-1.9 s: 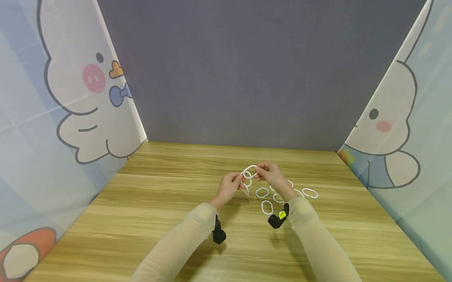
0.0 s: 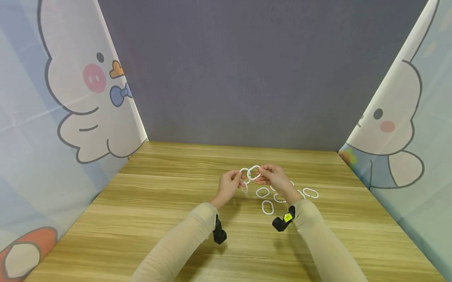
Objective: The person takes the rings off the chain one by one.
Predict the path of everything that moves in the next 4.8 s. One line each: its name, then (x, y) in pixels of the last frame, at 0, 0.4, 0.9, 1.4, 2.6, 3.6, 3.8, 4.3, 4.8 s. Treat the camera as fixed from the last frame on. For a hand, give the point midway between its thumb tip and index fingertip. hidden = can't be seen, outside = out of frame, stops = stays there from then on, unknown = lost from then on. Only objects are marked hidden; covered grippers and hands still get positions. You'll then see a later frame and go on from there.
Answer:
white plastic ring: (254, 172) (258, 174) (265, 175) (268, 178) (277, 190) (282, 202) (284, 204) (284, 208) (285, 211)
right hand: (259, 172) (263, 173) (270, 175) (273, 178) (281, 189) (286, 199) (287, 201) (287, 206) (287, 209)

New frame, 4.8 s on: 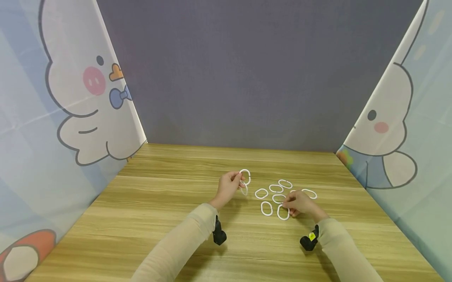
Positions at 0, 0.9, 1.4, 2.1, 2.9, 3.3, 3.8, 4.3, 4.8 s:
right hand: (285, 210) (285, 212) (283, 201) (277, 184) (266, 176) (260, 174) (254, 175) (251, 177) (251, 177)

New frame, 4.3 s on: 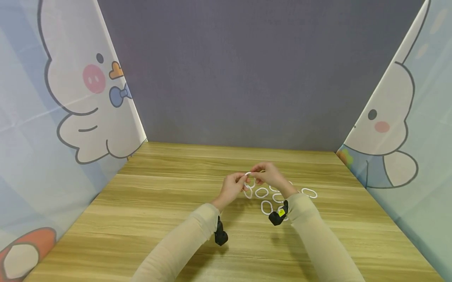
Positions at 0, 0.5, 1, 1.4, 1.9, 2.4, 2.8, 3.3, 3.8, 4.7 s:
white plastic ring: (250, 179) (251, 179) (251, 176) (251, 172) stops
white plastic ring: (248, 192) (249, 192) (253, 189) (251, 185) (248, 181) (248, 182) (249, 182) (252, 181) stops
right hand: (251, 176) (251, 176) (252, 173) (253, 169) (254, 165) (255, 166) (256, 168) (256, 171) stops

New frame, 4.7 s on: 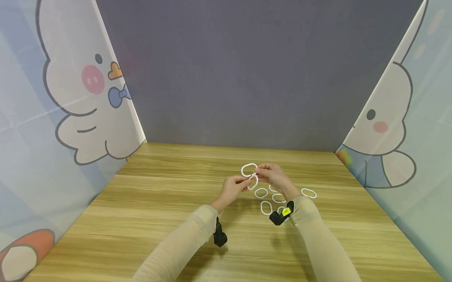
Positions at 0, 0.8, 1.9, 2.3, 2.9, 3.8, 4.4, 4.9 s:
white plastic ring: (249, 170) (258, 167) (278, 169) (283, 172) (290, 178) (298, 188) (297, 196) (297, 203)
right hand: (256, 172) (265, 170) (286, 171) (292, 174) (300, 180) (306, 189) (305, 197) (304, 203)

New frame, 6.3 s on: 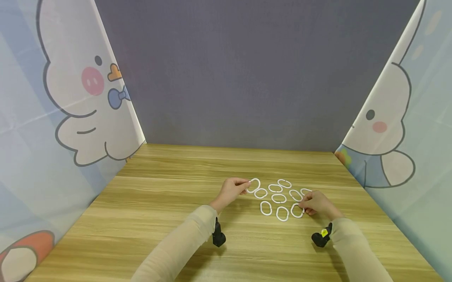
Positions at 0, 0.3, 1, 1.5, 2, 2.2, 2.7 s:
white plastic ring: (253, 186) (254, 188) (252, 193) (251, 198) (251, 201) stops
left hand: (251, 186) (251, 188) (249, 193) (249, 199) (249, 202) (249, 204) (248, 207)

